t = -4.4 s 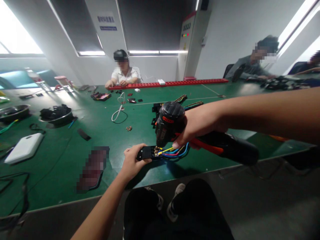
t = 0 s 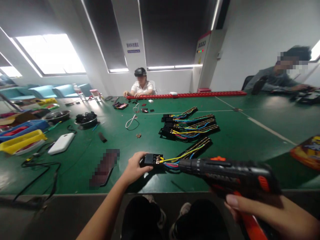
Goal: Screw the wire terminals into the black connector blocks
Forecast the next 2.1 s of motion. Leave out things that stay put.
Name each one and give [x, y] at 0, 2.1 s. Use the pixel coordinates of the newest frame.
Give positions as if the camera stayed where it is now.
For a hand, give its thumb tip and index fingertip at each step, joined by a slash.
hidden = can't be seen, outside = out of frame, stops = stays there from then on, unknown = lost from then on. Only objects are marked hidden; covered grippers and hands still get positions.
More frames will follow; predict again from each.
black connector block with colored wires: [174, 158] [167, 164]

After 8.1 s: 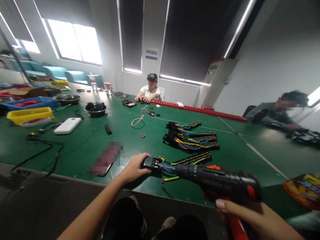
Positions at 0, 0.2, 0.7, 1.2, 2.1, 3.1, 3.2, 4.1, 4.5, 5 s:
black and orange cordless drill: hidden [206, 168] [201, 164] [199, 161] [177, 140] [180, 140] [182, 142] [234, 179] [234, 188] [235, 188]
black connector block with colored wires: [175, 167] [172, 169] [171, 168] [171, 169] [171, 167] [171, 168] [171, 168] [179, 167] [180, 166] [182, 167]
left hand: [149, 170]/[151, 157] [149, 170]/[151, 160] [149, 170]/[151, 160] [149, 170]/[151, 160] [150, 170]/[151, 160] [150, 170]/[151, 160] [150, 170]/[151, 160] [162, 170]/[164, 167] [161, 169]/[163, 166] [161, 176]/[163, 173]

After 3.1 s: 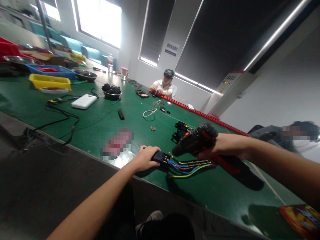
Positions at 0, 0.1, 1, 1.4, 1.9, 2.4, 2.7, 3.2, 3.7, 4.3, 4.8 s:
black and orange cordless drill: [206, 142] [208, 144] [244, 192] [239, 200] [240, 201] [240, 186] [235, 170] [219, 162] [203, 145] [204, 144] [208, 145]
black connector block with colored wires: [180, 166] [180, 166] [188, 168] [189, 166] [191, 168] [187, 168] [178, 168] stops
left hand: [159, 163]/[161, 154] [159, 163]/[161, 154] [171, 166]/[173, 163] [170, 164]/[172, 163] [170, 171]/[172, 170] [167, 174]/[174, 166] [158, 163]/[161, 148] [157, 163]/[160, 153] stops
right hand: [201, 159]/[197, 152] [203, 162]/[197, 153] [241, 193]/[230, 188] [239, 202]/[223, 194] [239, 204]/[225, 195] [237, 192]/[225, 188] [230, 179]/[222, 177] [214, 171]/[213, 171] [197, 161]/[196, 155] [197, 159]/[196, 153] [201, 161]/[203, 156]

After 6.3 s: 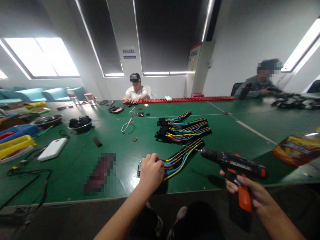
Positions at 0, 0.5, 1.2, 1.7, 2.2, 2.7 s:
black and orange cordless drill: [240, 172] [245, 189] [242, 190] [239, 191] [240, 196] [250, 208]
black connector block with colored wires: [173, 161] [178, 162] [181, 161] [181, 162] [177, 164] [175, 164]
left hand: [162, 166]/[163, 167] [162, 165]/[163, 165] [164, 167]/[164, 167] [164, 171]/[165, 169] [148, 170]/[150, 160] [141, 170]/[145, 159]
right hand: [237, 176]/[226, 175] [243, 195]/[226, 190] [240, 196]/[224, 190] [237, 196]/[222, 190] [238, 200]/[222, 195] [248, 213]/[233, 208]

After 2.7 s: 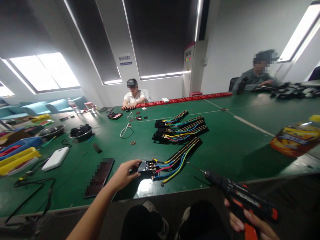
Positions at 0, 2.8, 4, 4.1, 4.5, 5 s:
black and orange cordless drill: [245, 203] hidden hidden [243, 187] [187, 155] [178, 154]
black connector block with colored wires: [169, 164] [240, 127] stops
black connector block with colored wires: [179, 137] [178, 137] [175, 162] [172, 165] [166, 170] [166, 169]
left hand: [139, 173]/[142, 162] [194, 135]/[194, 135] [154, 170]/[156, 160] [149, 173]/[152, 163] [144, 176]/[147, 165] [144, 177]/[148, 166]

